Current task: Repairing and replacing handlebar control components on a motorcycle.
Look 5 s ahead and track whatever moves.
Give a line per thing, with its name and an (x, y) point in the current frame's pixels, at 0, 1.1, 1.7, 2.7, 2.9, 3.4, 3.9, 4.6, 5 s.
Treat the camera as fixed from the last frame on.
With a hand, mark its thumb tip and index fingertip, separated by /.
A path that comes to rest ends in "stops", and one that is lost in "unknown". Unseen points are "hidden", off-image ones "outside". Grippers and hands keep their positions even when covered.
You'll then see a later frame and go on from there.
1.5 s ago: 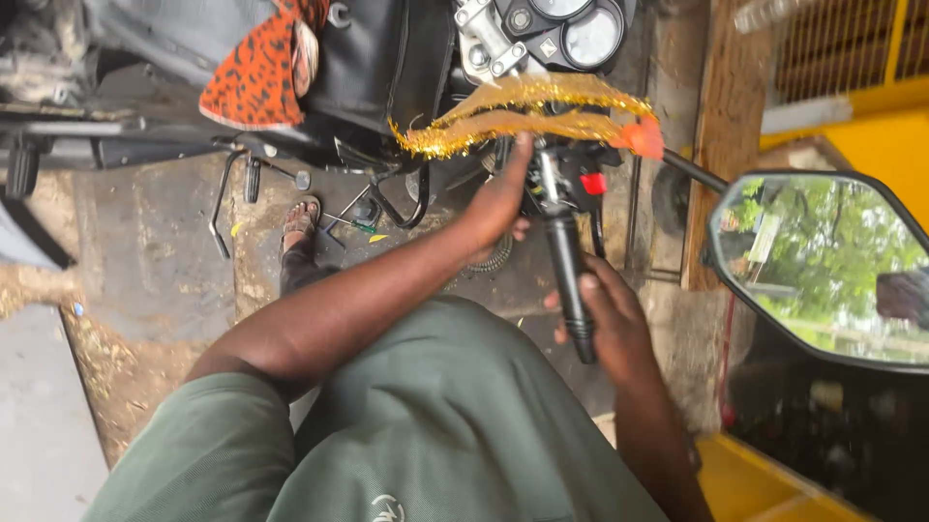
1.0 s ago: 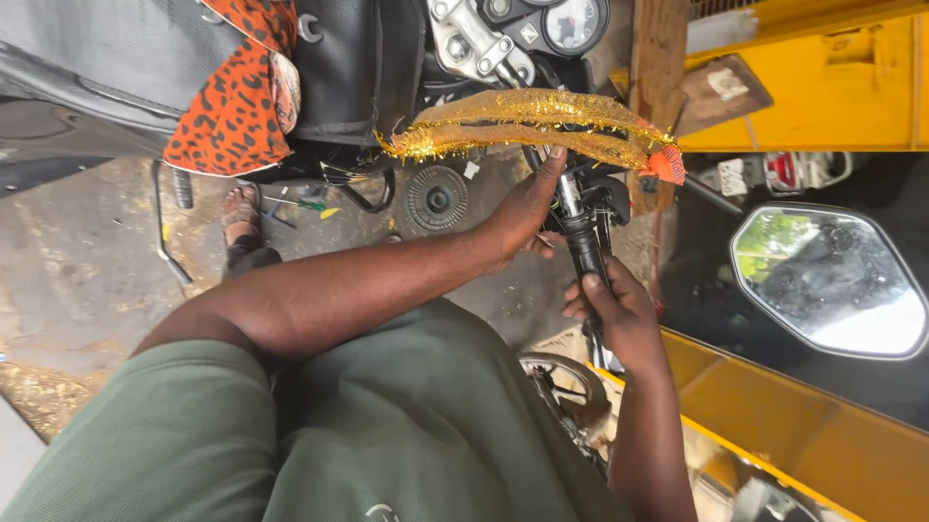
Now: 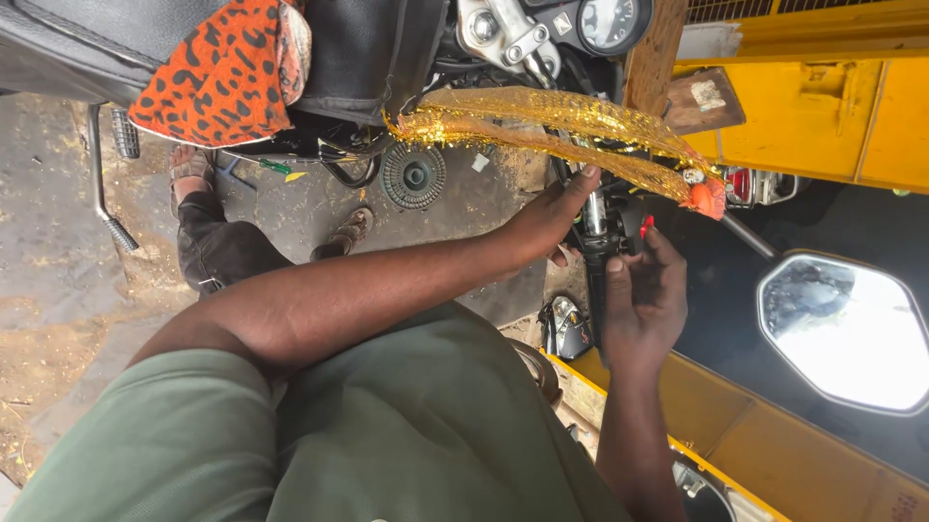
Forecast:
black switch housing with red button: (633, 229) (609, 215) (622, 218) (619, 215) (615, 212) (621, 215) (624, 229) (610, 230) (618, 225)
left hand: (591, 168)/(597, 193) (560, 218)/(560, 199) (571, 239)/(577, 226) (567, 239)/(572, 229) (564, 231)/(550, 205) (575, 217)/(556, 172) (577, 227)/(563, 181) (592, 200)/(554, 172) (585, 199)/(551, 176)
right hand: (614, 261)/(649, 233) (572, 285)/(592, 263) (576, 281)/(590, 266) (579, 286)/(590, 279) (576, 286)/(587, 276) (584, 288)/(591, 279) (583, 290)/(591, 284) (607, 256)/(561, 237) (618, 252)/(635, 218)

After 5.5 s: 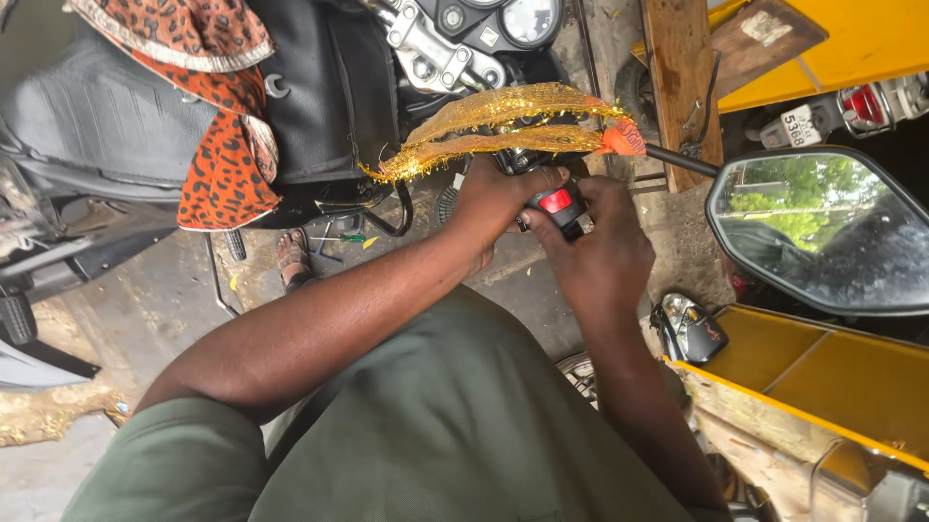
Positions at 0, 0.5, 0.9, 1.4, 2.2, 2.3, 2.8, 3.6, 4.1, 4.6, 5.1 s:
black throttle grip: hidden hidden hidden hidden hidden hidden hidden hidden (575, 265) (608, 260) (640, 256)
black switch housing with red button: (557, 206) (563, 196) (558, 194) (551, 190) (551, 191) (550, 190) (548, 191) (539, 192) (530, 189) (527, 185) (548, 190)
left hand: (559, 172)/(544, 171) (560, 170)/(550, 164) (559, 166)/(537, 159) (554, 161)/(533, 158) (556, 164)/(535, 159) (556, 166)/(535, 158) (554, 160)/(527, 161) (555, 161)/(542, 172) (555, 155)/(532, 149) (548, 148)/(537, 152) (565, 158)/(547, 165)
right hand: (526, 219)/(588, 186) (528, 222)/(586, 177) (537, 214)/(581, 173) (527, 216)/(574, 169) (543, 220)/(581, 179) (546, 219)/(580, 176) (546, 218)/(577, 166) (541, 218)/(564, 176) (609, 233)/(550, 227) (588, 176)/(541, 183) (579, 184)/(529, 171)

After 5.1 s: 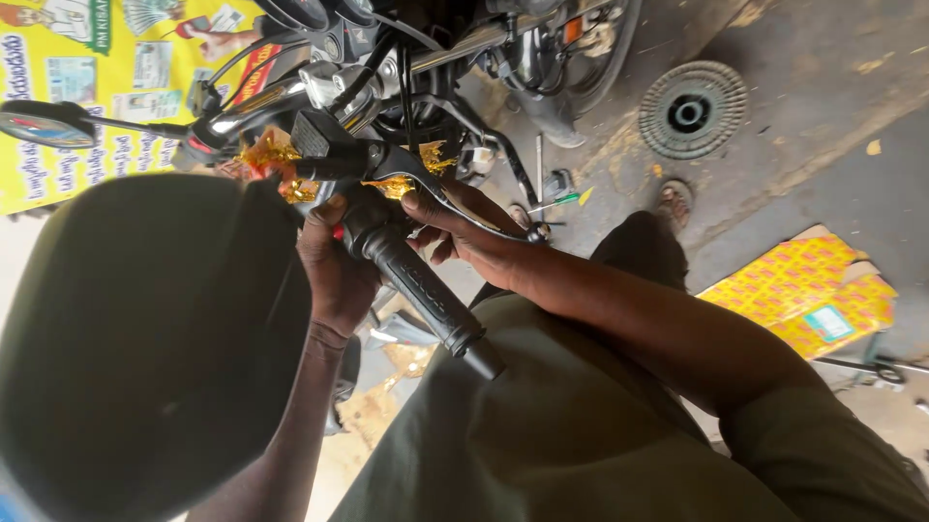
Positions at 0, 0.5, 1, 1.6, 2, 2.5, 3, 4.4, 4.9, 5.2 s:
black throttle grip: (424, 290) (424, 290) (424, 290) (424, 290) (424, 290) (424, 290) (424, 290) (377, 301) (387, 297) (391, 299)
black switch housing with red button: (363, 226) (374, 218) (390, 227) (396, 228) (392, 230) (397, 231) (407, 210) (360, 219) (358, 224) (365, 222)
left hand: (333, 200)/(371, 195) (350, 193)/(379, 191) (382, 191)/(411, 199) (377, 190)/(409, 206) (347, 211)/(373, 212) (373, 218)/(412, 213) (375, 202)/(422, 195) (337, 196)/(387, 204) (322, 205)/(372, 208) (335, 199)/(387, 202)
right hand: (410, 202)/(401, 192) (422, 198)/(413, 214) (417, 216)/(436, 233) (430, 220)/(435, 224) (441, 217)/(454, 224) (440, 228)/(442, 232) (448, 200)/(421, 192) (327, 219)/(382, 192) (347, 224)/(390, 199) (357, 242)/(391, 197)

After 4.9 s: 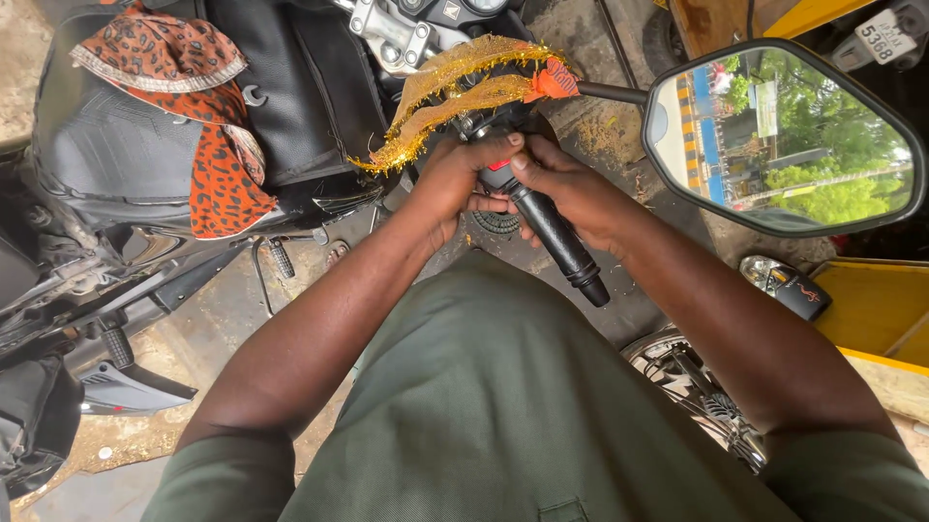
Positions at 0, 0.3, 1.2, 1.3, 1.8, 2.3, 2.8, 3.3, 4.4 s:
black throttle grip: (553, 232) (560, 232) (545, 230) (551, 230) (524, 209) (540, 216) (548, 232) (550, 227) (533, 213)
left hand: (514, 136)/(518, 155) (515, 134)/(517, 156) (506, 134)/(504, 148) (504, 130)/(502, 145) (504, 133)/(501, 145) (502, 133)/(498, 143) (501, 134)/(501, 149) (500, 131)/(503, 146) (512, 142)/(508, 161)
right hand: (516, 162)/(504, 157) (524, 179)/(519, 152) (525, 224)/(519, 215) (545, 211)/(507, 218) (516, 235)/(545, 189) (518, 232)/(516, 230) (524, 233)/(504, 219) (516, 229)/(515, 210) (510, 243)/(528, 231)

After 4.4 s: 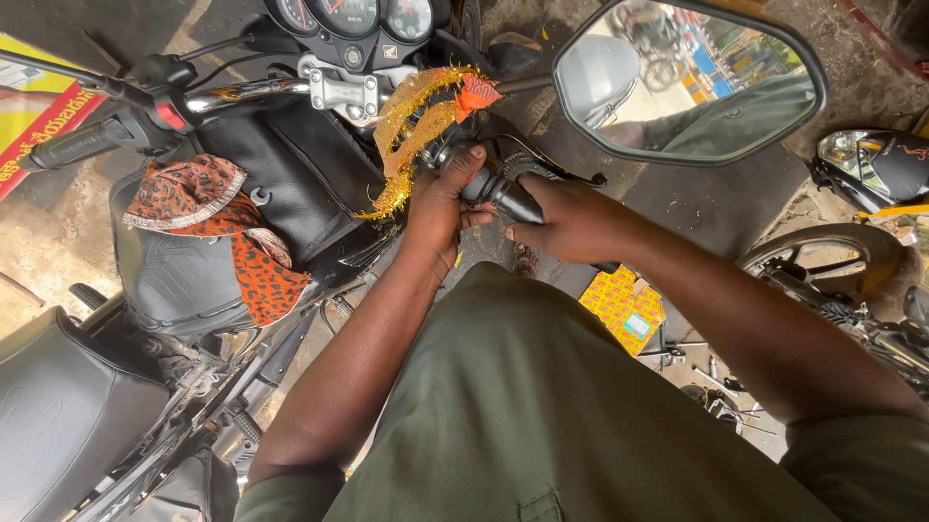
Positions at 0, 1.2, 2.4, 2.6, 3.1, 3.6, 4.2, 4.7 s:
black throttle grip: (523, 204) (515, 188) (546, 194) (534, 201) (534, 199) (541, 197) (550, 207) (549, 198)
black switch housing with red button: (475, 177) (474, 173) (521, 128) stops
left hand: (474, 148)/(481, 164) (471, 149)/(476, 153) (501, 153)/(505, 150) (500, 150)/(506, 153) (499, 147)/(510, 151) (505, 145)/(510, 150) (508, 151)/(514, 151) (509, 148)/(515, 155)
right hand: (510, 241)/(525, 222) (498, 220)/(510, 147) (537, 215)/(537, 161) (534, 214)/(512, 164) (527, 209)/(508, 159) (529, 208)/(518, 170) (520, 164)/(522, 115) (545, 195)/(548, 177)

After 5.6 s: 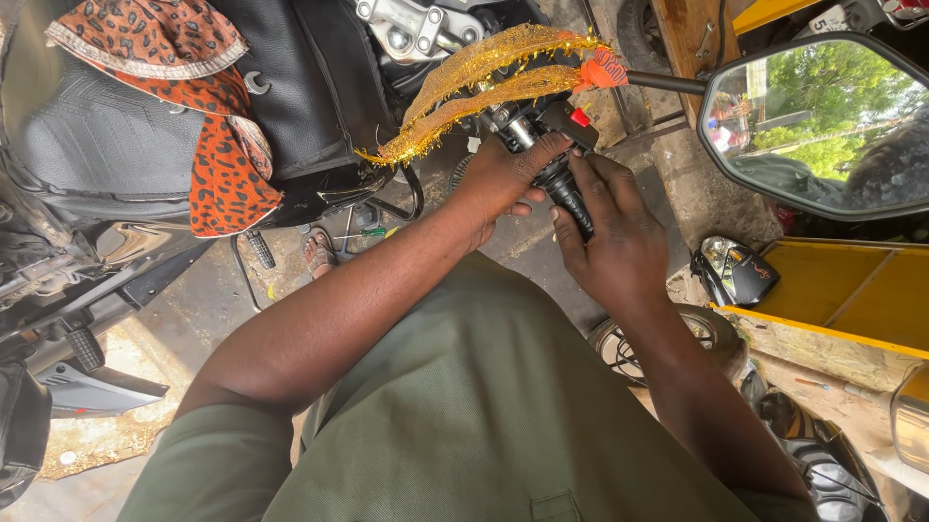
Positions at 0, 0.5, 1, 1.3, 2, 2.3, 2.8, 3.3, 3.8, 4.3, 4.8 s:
black throttle grip: (575, 209) (578, 207) (581, 202) (579, 201) (581, 204) (578, 204) (574, 206) (571, 205) (573, 203) (571, 200) (611, 219)
right hand: (556, 210)/(577, 156) (555, 208)/(582, 147) (559, 204)/(584, 146) (559, 204)/(582, 142) (557, 208)/(578, 150) (550, 209)/(573, 158) (550, 217)/(574, 158) (548, 219)/(568, 151) (552, 227)/(559, 154) (553, 224)/(557, 148) (578, 197)/(572, 140)

